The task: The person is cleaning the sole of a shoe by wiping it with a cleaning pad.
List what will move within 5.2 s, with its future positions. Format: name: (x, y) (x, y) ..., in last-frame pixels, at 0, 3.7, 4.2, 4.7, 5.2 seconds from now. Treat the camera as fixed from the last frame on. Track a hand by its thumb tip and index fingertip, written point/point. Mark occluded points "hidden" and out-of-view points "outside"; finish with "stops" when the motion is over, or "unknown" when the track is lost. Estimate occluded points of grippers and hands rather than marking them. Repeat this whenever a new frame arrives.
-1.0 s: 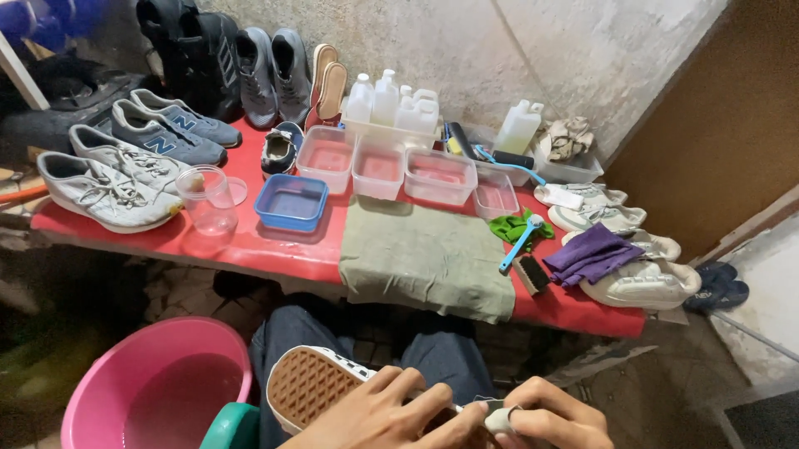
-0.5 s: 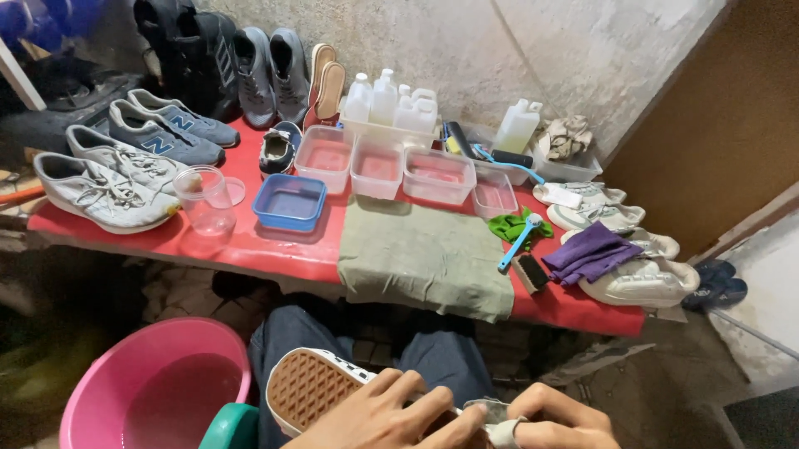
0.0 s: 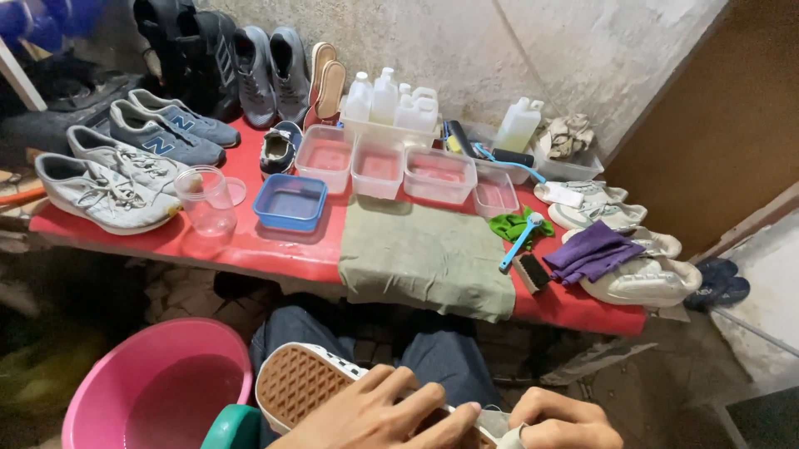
checkered sneaker with brown waffle sole: (360, 412) (360, 396) (365, 399) (363, 396) (369, 388)
small grey-green cleaning cloth: (509, 438) hidden (505, 403) (501, 419) (494, 442)
left hand: (437, 428)/(475, 407) (409, 392)/(444, 356) (412, 397)/(450, 362) (410, 399)/(450, 364) (404, 385)/(442, 329)
right hand: (517, 443)/outside (511, 439)/(525, 443) (500, 406)/(509, 420) (495, 421)/(494, 430) outside/(476, 442)

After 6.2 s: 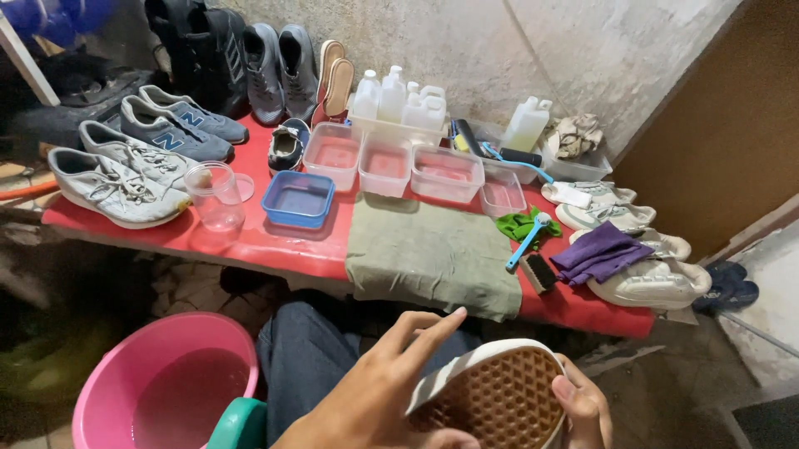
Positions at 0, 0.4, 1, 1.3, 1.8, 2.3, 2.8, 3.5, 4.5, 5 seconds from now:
checkered sneaker with brown waffle sole: (456, 412) (473, 408) (475, 399) (475, 398) (493, 396) (478, 397) (456, 376) (435, 371) (426, 372) (425, 372)
small grey-green cleaning cloth: (564, 418) (566, 389) (567, 355) (570, 361) (606, 377) (648, 395) (600, 412) (542, 389) (507, 353) (502, 354)
left hand: (471, 445)/(466, 317) (483, 440)/(437, 409) (484, 434)/(469, 378) (491, 432)/(471, 376) (453, 377)/(475, 330) (470, 379)/(506, 348) (492, 374)/(527, 366) (437, 362)/(465, 323) (428, 384)/(449, 310) (431, 395)/(449, 310)
right hand: (557, 378)/(525, 365) (570, 365)/(518, 354) (578, 367)/(558, 335) (555, 365)/(536, 351) (576, 369)/(557, 340) (681, 396)/(687, 390) (589, 445)/(580, 407) (532, 355)/(551, 367) (479, 339)/(482, 343) (478, 339)/(479, 343)

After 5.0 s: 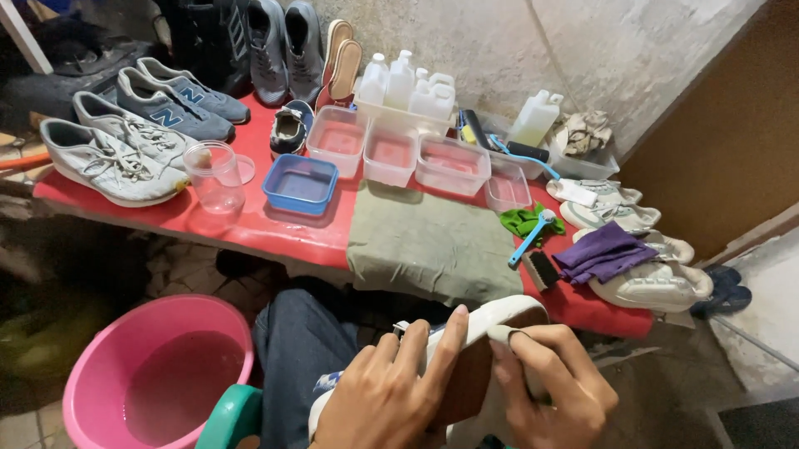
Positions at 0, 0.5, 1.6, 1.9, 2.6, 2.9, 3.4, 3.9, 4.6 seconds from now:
checkered sneaker with brown waffle sole: (433, 372) (433, 372) (441, 374) (440, 375) (441, 375) (445, 377) (453, 370) (454, 370) (443, 372)
small grey-green cleaning cloth: (518, 359) (502, 378) (501, 374) (491, 363) (502, 378) (527, 371) (551, 366) (556, 357) (505, 359)
left hand: (437, 395)/(462, 310) (430, 400)/(463, 313) (433, 434)/(457, 310) (434, 442)/(459, 312) (430, 440)/(459, 312) (434, 436)/(463, 315) (431, 435)/(461, 312) (430, 432)/(462, 312) (437, 435)/(447, 309)
right hand: (493, 342)/(494, 347) (493, 345)/(494, 348) (494, 344)/(496, 347) (484, 351)/(482, 352) (495, 346)/(497, 344) (524, 329)/(533, 333) (547, 320)/(549, 323) (536, 325)/(537, 325) (495, 344)/(495, 344)

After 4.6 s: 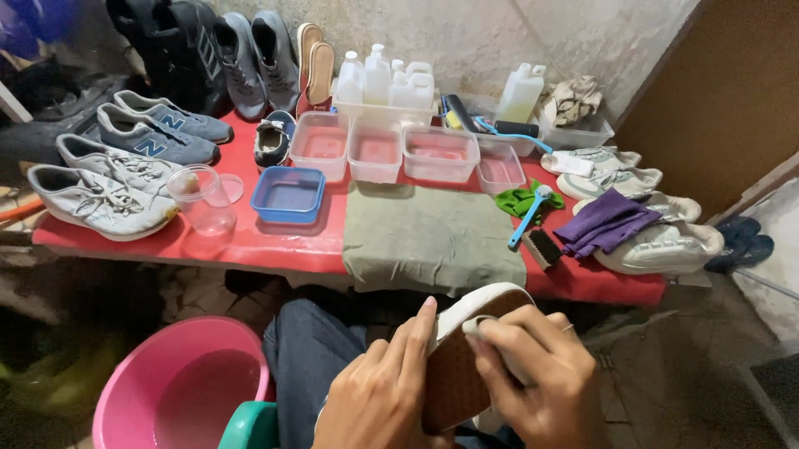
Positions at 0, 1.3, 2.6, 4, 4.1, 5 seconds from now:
checkered sneaker with brown waffle sole: (437, 368) (442, 359) (424, 347) (424, 330) (423, 332) (420, 327)
small grey-green cleaning cloth: (489, 349) (492, 351) (444, 383) (525, 378) (515, 379) (429, 388)
left hand: (440, 431)/(431, 304) (433, 410)/(432, 297) (432, 395)/(416, 287) (422, 384)/(389, 267) (425, 390)/(390, 266) (427, 383)/(382, 260)
right hand: (478, 335)/(478, 335) (483, 339)/(480, 328) (449, 383)/(444, 381) (537, 351)/(556, 329) (543, 352)/(563, 334) (436, 385)/(433, 385)

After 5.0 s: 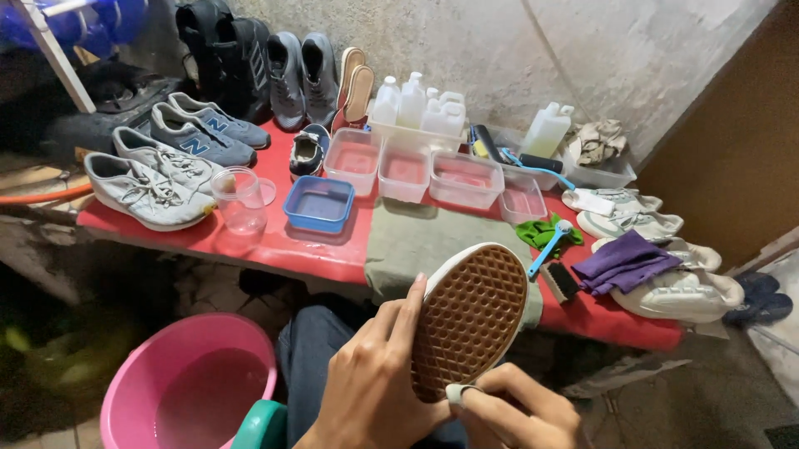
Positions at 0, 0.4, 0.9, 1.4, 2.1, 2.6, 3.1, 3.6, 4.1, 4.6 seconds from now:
checkered sneaker with brown waffle sole: (449, 340) (452, 341) (452, 344) (455, 344) (453, 344) (476, 361) (475, 361) (455, 362) (434, 366) (432, 367)
small grey-green cleaning cloth: (458, 399) (471, 405) (511, 392) (513, 387) (505, 399) (574, 380) (569, 363) (552, 367) (527, 400) (531, 396)
left hand: (451, 397)/(420, 273) (451, 401)/(422, 274) (452, 407)/(425, 277) (446, 403)/(427, 278) (445, 405)/(425, 278) (460, 418)/(458, 294) (475, 418)/(460, 288) (487, 414)/(449, 290) (464, 413)/(446, 292) (459, 411)/(448, 294)
right hand: (466, 397)/(462, 397) (478, 395)/(472, 387) (518, 374)/(521, 378) (520, 370)/(514, 356) (493, 377)/(493, 373) (567, 361)/(575, 341) (546, 372)/(576, 321) (533, 368)/(559, 332) (522, 382)/(518, 370) (518, 382)/(517, 375)

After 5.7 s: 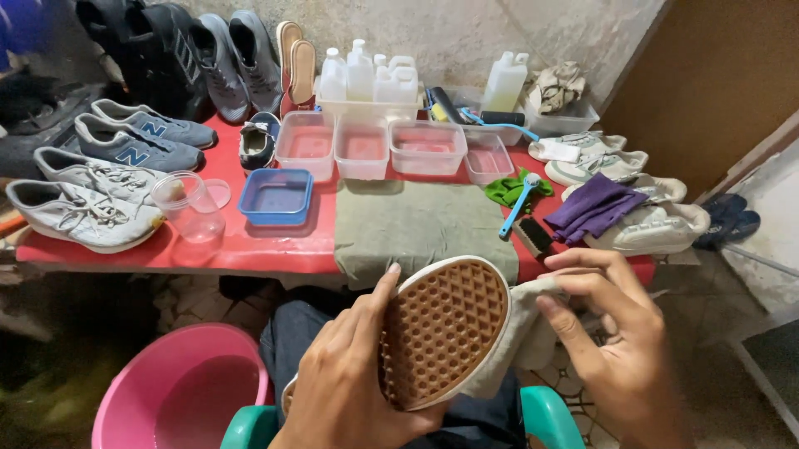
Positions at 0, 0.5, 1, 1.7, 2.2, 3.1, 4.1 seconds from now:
checkered sneaker with brown waffle sole: (412, 349) (438, 351) (434, 359) (432, 363) (418, 369) (395, 363) (394, 361)
small grey-green cleaning cloth: (518, 331) (482, 383) (346, 322) (471, 306) (563, 294) (519, 359) (549, 342)
left hand: (440, 399)/(402, 275) (468, 432)/(439, 294) (436, 395)/(408, 289) (426, 390)/(415, 288) (409, 376)/(411, 292) (423, 402)/(394, 284) (417, 401)/(391, 279)
right hand: (541, 301)/(539, 293) (486, 325)/(482, 323) (535, 295)/(538, 250) (493, 336)/(474, 291) (584, 271)/(567, 274) (506, 340)/(505, 341) (517, 323)/(529, 307)

